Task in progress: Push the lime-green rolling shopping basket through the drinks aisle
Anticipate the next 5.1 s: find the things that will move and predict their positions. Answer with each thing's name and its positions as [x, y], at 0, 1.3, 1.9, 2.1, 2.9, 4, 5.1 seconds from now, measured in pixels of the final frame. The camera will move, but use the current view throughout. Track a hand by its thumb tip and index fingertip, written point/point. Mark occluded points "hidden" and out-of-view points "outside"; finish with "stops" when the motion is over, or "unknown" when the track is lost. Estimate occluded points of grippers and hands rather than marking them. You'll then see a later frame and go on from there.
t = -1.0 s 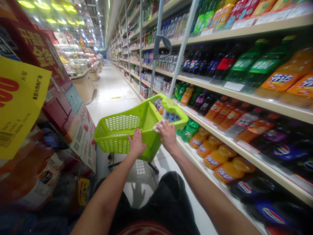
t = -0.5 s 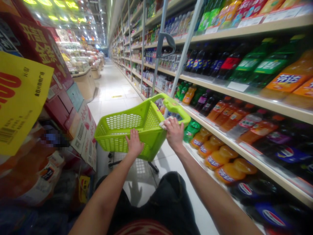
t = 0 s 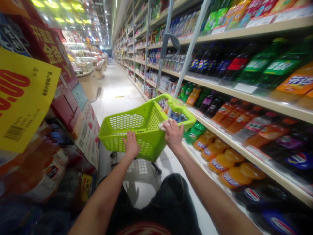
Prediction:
lime-green shopping cart: [145, 130] [150, 129] [152, 126] [153, 126] [151, 128] [148, 127] [146, 125]
small white cloth: [163, 126] [150, 130] [142, 132] [150, 129] [152, 128] [142, 137] [141, 151]
left hand: [138, 145]/[134, 132] [133, 148]/[131, 134] [129, 149]/[128, 137] [128, 150]/[127, 137] [131, 153]/[129, 140] unknown
right hand: [165, 130]/[163, 125] [153, 134]/[148, 130] [147, 137]/[141, 132] [151, 134]/[147, 129] [155, 134]/[150, 128] [143, 145]/[138, 139] [138, 159]/[138, 147]

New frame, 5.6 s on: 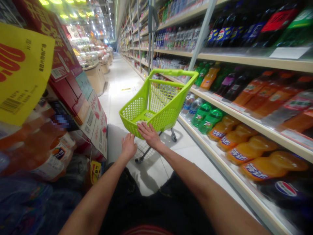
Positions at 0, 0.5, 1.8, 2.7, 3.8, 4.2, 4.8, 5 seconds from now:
small white cloth: [140, 124] [146, 125] [140, 128] [147, 119] [163, 122] [153, 123] [156, 125] [155, 126]
left hand: [135, 144]/[135, 134] [135, 147]/[136, 135] [133, 147]/[133, 135] [133, 132]/[136, 123] [135, 137]/[136, 125] [136, 138]/[138, 126] [137, 140]/[138, 127] [138, 141]/[139, 127]
right hand: [143, 133]/[137, 129] [147, 137]/[141, 132] [142, 139]/[136, 134] [150, 126]/[144, 120] [162, 130]/[158, 122] [154, 130]/[149, 123] [158, 129]/[153, 123] [157, 130]/[153, 123]

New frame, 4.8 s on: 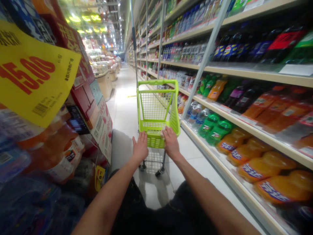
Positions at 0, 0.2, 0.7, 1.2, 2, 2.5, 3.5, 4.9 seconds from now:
small white cloth: [164, 134] [164, 134] [171, 129] [150, 134] [148, 131] [151, 133] [158, 132] [141, 131]
left hand: [145, 147]/[146, 134] [145, 148]/[147, 134] [145, 147]/[146, 134] [149, 138]/[151, 129] [147, 135]/[149, 127] [150, 137]/[154, 129] [163, 141]/[168, 133] [145, 137]/[150, 130]
right hand: [166, 138]/[161, 131] [166, 138]/[161, 131] [170, 135]/[166, 129] [150, 140]/[150, 127] [169, 144]/[167, 133] [169, 145]/[168, 133] [172, 143]/[171, 133] [168, 144]/[166, 132]

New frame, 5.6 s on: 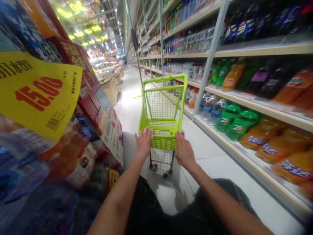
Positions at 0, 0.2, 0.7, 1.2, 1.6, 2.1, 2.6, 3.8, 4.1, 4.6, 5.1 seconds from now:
lime-green shopping cart: [162, 115] [162, 115] [162, 116] [162, 114] [162, 113] [162, 112] [162, 112] [159, 118] stops
small white cloth: [146, 133] [156, 135] [145, 132] [150, 134] [161, 134] [159, 134] [156, 134] [160, 153] [149, 161] [134, 137] [138, 142]
left hand: [149, 139]/[152, 130] [161, 142]/[165, 133] [149, 139]/[151, 130] [156, 140]/[160, 131] [167, 142]/[172, 133] [165, 142]/[171, 135] [159, 143]/[165, 134] [159, 149]/[160, 145] [151, 152]/[153, 151] [134, 151]/[132, 146] [138, 157]/[137, 149]
right hand: [178, 146]/[176, 132] [178, 145]/[176, 132] [177, 145]/[176, 133] [178, 145]/[176, 132] [179, 145]/[176, 132] [177, 144]/[173, 132] [178, 145]/[173, 133] [161, 147]/[162, 141] [149, 165]/[146, 151] [136, 145]/[131, 142] [141, 151]/[136, 148]

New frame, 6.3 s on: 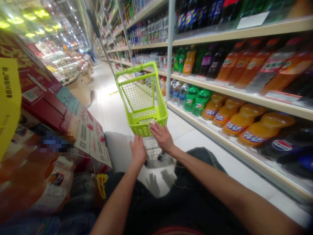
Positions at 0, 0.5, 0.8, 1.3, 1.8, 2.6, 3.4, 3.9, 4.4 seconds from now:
small white cloth: [152, 124] [161, 125] [164, 120] [169, 114] [165, 115] [148, 130] [141, 136] [140, 136] [147, 132]
left hand: [142, 146]/[143, 136] [148, 134]/[148, 122] [148, 134]/[148, 123] [150, 137]/[149, 125] [147, 140]/[148, 128] [143, 147]/[143, 136] [136, 150]/[135, 139] [136, 150]/[137, 139] [136, 136]/[134, 124]
right hand: [155, 136]/[148, 131] [165, 133]/[158, 128] [167, 128]/[161, 122] [171, 124]/[166, 117] [167, 125]/[163, 117] [150, 138]/[144, 135] [144, 141]/[137, 140] [143, 142]/[137, 141] [152, 138]/[144, 136]

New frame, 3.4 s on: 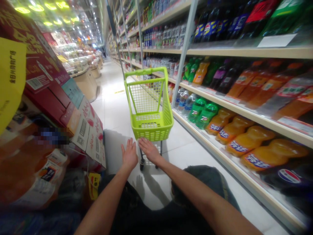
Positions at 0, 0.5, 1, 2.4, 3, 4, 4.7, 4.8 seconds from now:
lime-green shopping cart: [149, 107] [149, 107] [150, 106] [147, 127] [147, 130] [151, 132] stops
small white cloth: [141, 140] [140, 140] [148, 137] [182, 135] [184, 149] [179, 128] [190, 127] [190, 128]
left hand: [133, 154]/[135, 142] [134, 154]/[137, 142] [136, 139]/[136, 127] [155, 155]/[159, 139] [153, 153]/[156, 135] [140, 148]/[145, 129] [140, 147]/[144, 128] [137, 144]/[139, 126]
right hand: [144, 147]/[137, 144] [142, 147]/[136, 144] [152, 145]/[144, 141] [188, 145]/[178, 135] [189, 159]/[180, 148] [185, 141]/[176, 130] [192, 140]/[185, 129] [191, 139]/[184, 128]

